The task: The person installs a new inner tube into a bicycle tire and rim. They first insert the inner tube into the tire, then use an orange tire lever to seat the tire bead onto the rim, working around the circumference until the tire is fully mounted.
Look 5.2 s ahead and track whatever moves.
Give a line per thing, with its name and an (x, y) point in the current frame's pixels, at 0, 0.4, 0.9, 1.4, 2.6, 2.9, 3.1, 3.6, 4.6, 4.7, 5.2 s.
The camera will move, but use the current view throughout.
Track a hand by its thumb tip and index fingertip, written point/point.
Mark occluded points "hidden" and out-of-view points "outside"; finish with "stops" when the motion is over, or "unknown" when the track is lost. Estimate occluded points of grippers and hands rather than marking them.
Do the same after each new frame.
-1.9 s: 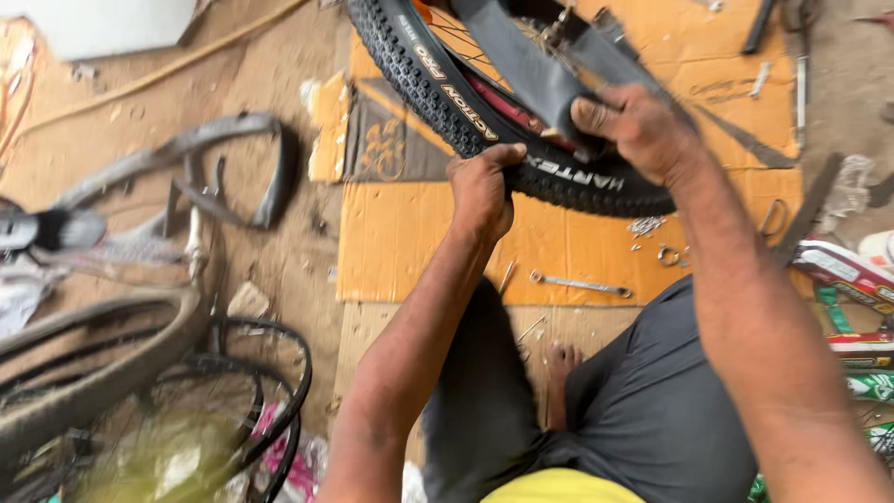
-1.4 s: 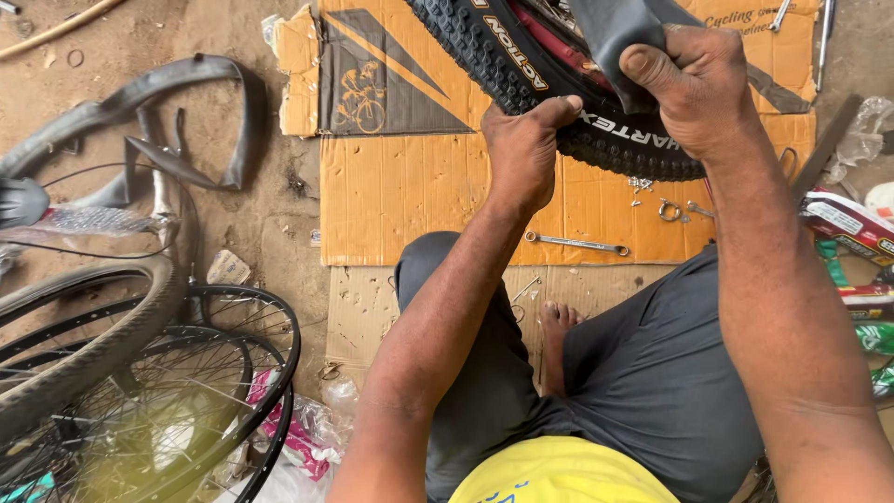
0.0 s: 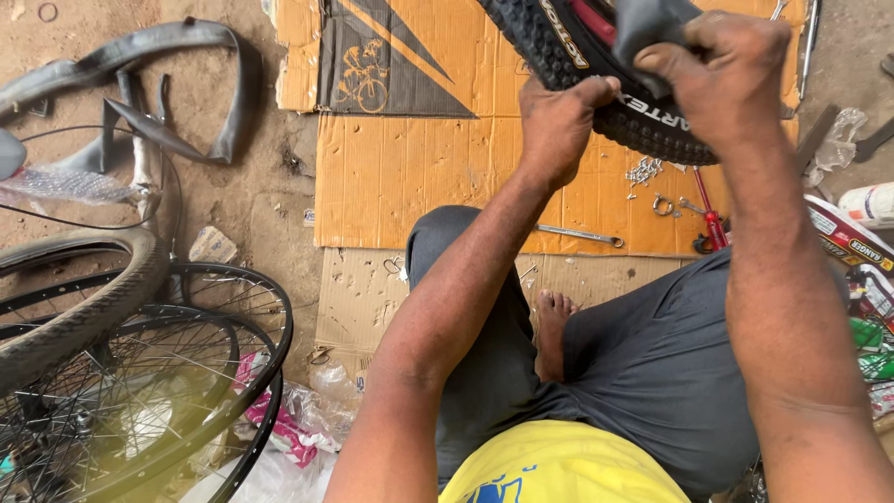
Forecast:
bicycle wheel with black Hartex tire: (601, 63) (642, 68) (610, 50) (633, 33) (538, 92) (528, 108) (527, 111) (525, 110) (524, 119) stops
black rubber inner tube: (650, 25) (689, 25) (661, 22) (675, 12) (496, 112) (501, 122) (501, 124) (507, 118) (455, 116) (457, 108) (469, 117)
left hand: (611, 83)/(606, 75) (637, 80)/(634, 73) (632, 93)/(625, 83) (636, 88)/(636, 69) (458, 199)/(472, 179) (462, 214)/(473, 191) (464, 213)/(474, 190) (484, 217)/(475, 193) (447, 184)/(446, 168) (449, 185)/(449, 163) (448, 223)/(442, 203)
right hand: (651, 56)/(672, 59) (670, 56)/(706, 68) (651, 71)/(689, 54) (659, 64)/(675, 49) (501, 196)/(513, 188) (494, 209)/(510, 195) (492, 208)/(510, 196) (503, 202)/(512, 195) (501, 210)/(505, 206) (500, 211)/(504, 205) (508, 200)/(511, 197)

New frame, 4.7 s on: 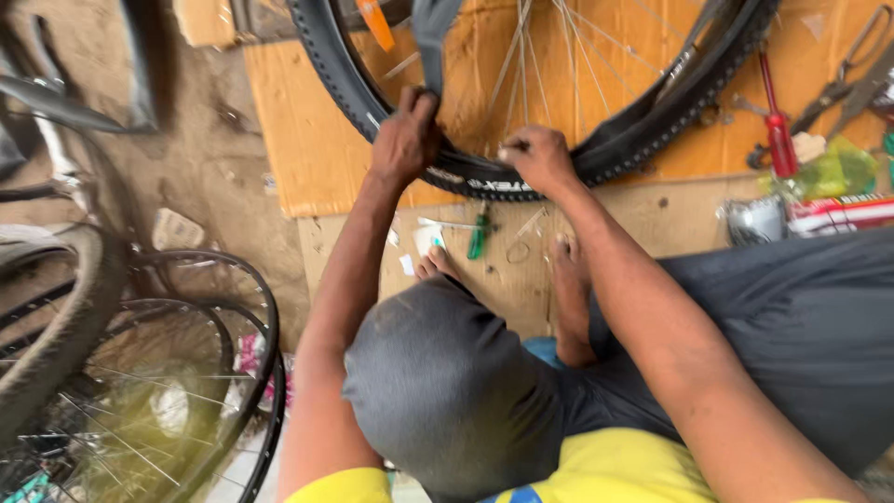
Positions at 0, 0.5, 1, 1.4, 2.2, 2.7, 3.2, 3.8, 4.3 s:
bicycle wheel with black Hartex tire: (531, 42) (527, 39) (532, 36) (513, 37) (497, 37) (497, 42) (494, 45) (502, 25) (473, 47)
black rubber inner tube: (433, 35) (451, 45) (448, 38) (431, 40) (420, 42) (420, 46) (417, 44) (371, 32) (401, 57)
left hand: (437, 139)/(434, 111) (442, 186)/(431, 163) (468, 142)/(460, 128) (483, 151)/(476, 149) (480, 148)/(472, 149) (480, 144)/(476, 136) (476, 141)/(472, 132) (456, 73)/(452, 67) (442, 172)/(437, 162)
right hand: (501, 163)/(505, 155) (510, 148)/(512, 143) (527, 143)/(514, 129) (633, 73)/(624, 82) (706, 141)/(694, 129) (689, 156)/(699, 136) (721, 133)/(722, 131) (804, 42)/(812, 46) (541, 118)/(545, 117)

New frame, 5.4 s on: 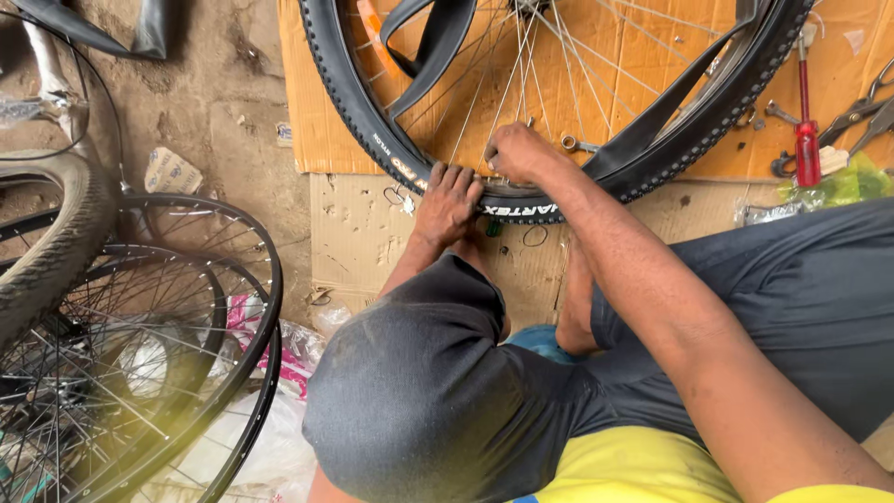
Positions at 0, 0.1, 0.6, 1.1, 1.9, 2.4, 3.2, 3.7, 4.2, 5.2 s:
bicycle wheel with black Hartex tire: (538, 42) (538, 40) (540, 49) (530, 16) (528, 20) (529, 20) (529, 34) (528, 28) (529, 23) (528, 7)
black rubber inner tube: (440, 42) (441, 40) (436, 47) outside outside outside (472, 8) (452, 20) (447, 21) outside
left hand: (474, 201)/(475, 182) (475, 206)/(476, 174) (476, 203)/(477, 178) (477, 213)/(477, 201) (474, 219)/(475, 207) (480, 223)/(474, 208) (474, 227)/(475, 212) (477, 210)/(474, 199) (476, 207)/(474, 195) (479, 214)/(478, 196)
right hand: (493, 162)/(490, 157) (496, 163)/(491, 158) (496, 162)/(499, 160) (490, 178)/(488, 170) (483, 191)/(485, 184) (480, 197)/(485, 191) (478, 192)/(483, 187) (494, 179)/(498, 170) (492, 177)/(497, 167) (484, 187)/(498, 168)

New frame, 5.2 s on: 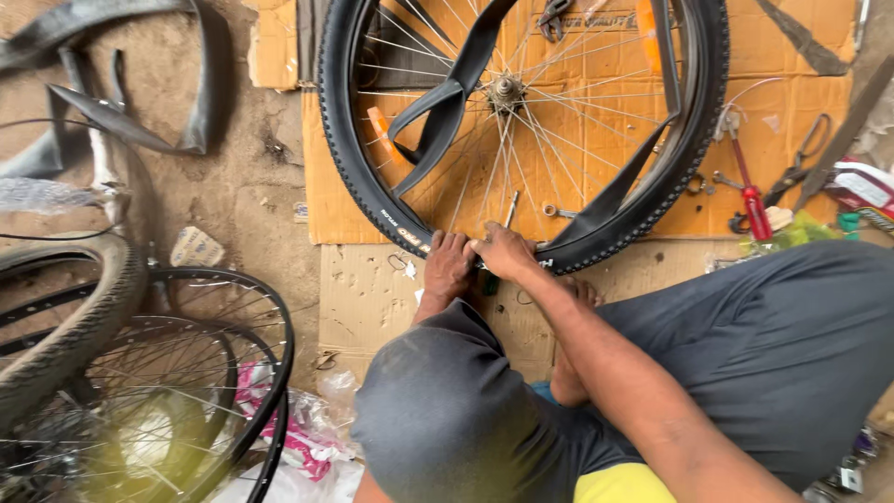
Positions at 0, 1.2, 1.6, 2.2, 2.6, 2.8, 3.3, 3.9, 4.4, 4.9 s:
bicycle wheel with black Hartex tire: (513, 95) (514, 102) (514, 102) (501, 67) (484, 43) (496, 40) (498, 49) (488, 42) (486, 55) (484, 42)
black rubber inner tube: (464, 77) (449, 100) (457, 96) (485, 7) (428, 1) (412, 24) (414, 33) (435, 9) (553, 14) (550, 32)
left hand: (476, 265)/(475, 248) (475, 264)/(472, 251) (480, 277)/(472, 254) (438, 219)/(437, 184) (394, 211)/(400, 189) (436, 212)/(440, 195) (429, 218)/(430, 202) (394, 186)/(397, 190) (427, 221)/(433, 207) (383, 186)/(387, 171)
right hand: (481, 240)/(492, 224) (493, 242)/(491, 221) (483, 244)/(481, 235) (441, 180)/(447, 192) (469, 187)/(462, 178) (487, 188)/(474, 181) (481, 197)/(476, 186) (444, 219)/(439, 201) (466, 228)/(464, 216) (479, 213)/(453, 199)

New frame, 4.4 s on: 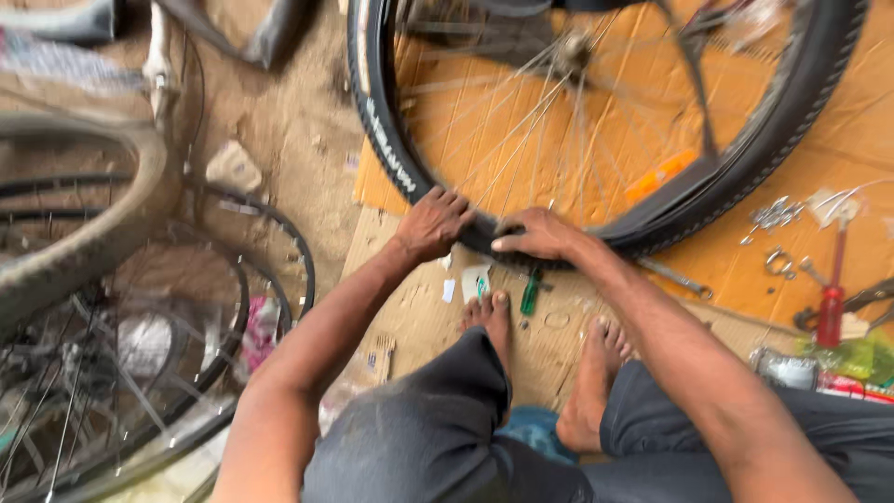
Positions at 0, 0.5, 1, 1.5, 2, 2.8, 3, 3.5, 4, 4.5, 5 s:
bicycle wheel with black Hartex tire: (580, 67) (581, 52) (584, 71) (581, 63) (579, 68) (574, 61) (570, 68) (565, 75) (573, 68) (573, 69) (564, 82)
black rubber inner tube: (677, 42) (665, 62) (621, 38) (615, 29) (607, 42) (590, 47) (583, 48) (578, 55) (586, 69) (589, 83) (588, 92)
left hand: (455, 233)/(466, 220) (419, 182)/(427, 167) (439, 210)/(453, 202) (463, 232)/(475, 222) (440, 207)/(441, 208) (439, 213)/(455, 205) (435, 213)/(449, 215) (432, 207)/(435, 211) (439, 232)/(450, 200) (436, 218)/(444, 216) (471, 255)/(478, 247)
right hand: (494, 254)/(496, 236) (512, 243)/(490, 219) (504, 239)/(496, 237) (502, 230)/(490, 220) (491, 237)/(481, 234) (492, 233)/(506, 229) (498, 245)/(505, 238) (466, 258)/(481, 238) (520, 216)/(497, 194) (492, 257)/(499, 238) (481, 247)/(487, 236)

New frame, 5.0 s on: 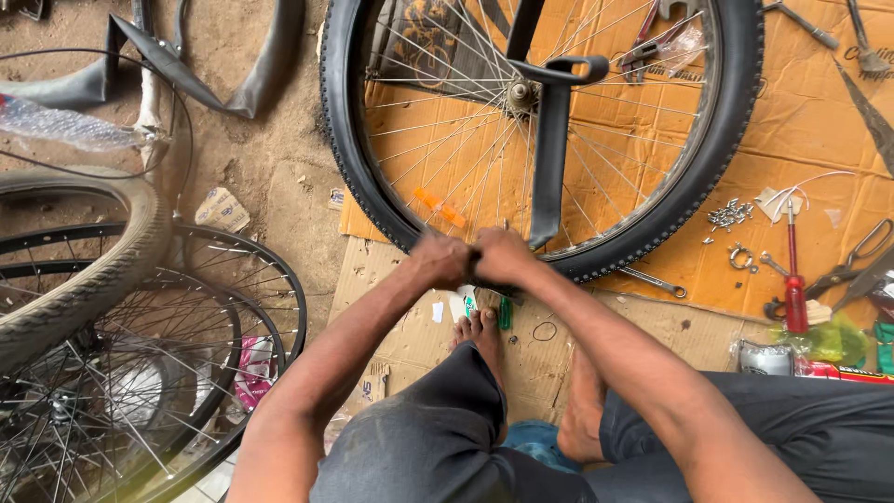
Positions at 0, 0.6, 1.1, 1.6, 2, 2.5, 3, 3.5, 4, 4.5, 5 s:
bicycle wheel with black Hartex tire: (531, 98) (536, 93) (522, 89) (538, 89) (536, 94) (540, 96) (540, 100) (535, 98) (552, 91) (537, 102) (548, 96)
black rubber inner tube: (555, 105) (563, 124) (555, 91) (605, 94) (598, 119) (603, 120) (598, 126) (592, 129) (629, 130) (667, 166) (671, 145)
left hand: (461, 271)/(468, 263) (403, 224)/(409, 214) (398, 218)/(404, 214) (452, 267)/(441, 194) (436, 258)/(443, 233) (430, 240)/(436, 236) (419, 245)/(433, 231) (417, 234)/(424, 232) (461, 274)/(479, 214) (459, 283)/(465, 233) (439, 264)/(455, 235)
right hand: (470, 262)/(476, 251) (573, 103)/(584, 104) (672, 70)/(689, 47) (492, 180)/(475, 136) (556, 229)/(530, 228) (505, 284)/(515, 261) (503, 252)/(481, 250) (473, 271)/(470, 261) (539, 215)/(539, 207) (541, 261)/(514, 237) (505, 253)/(496, 253)

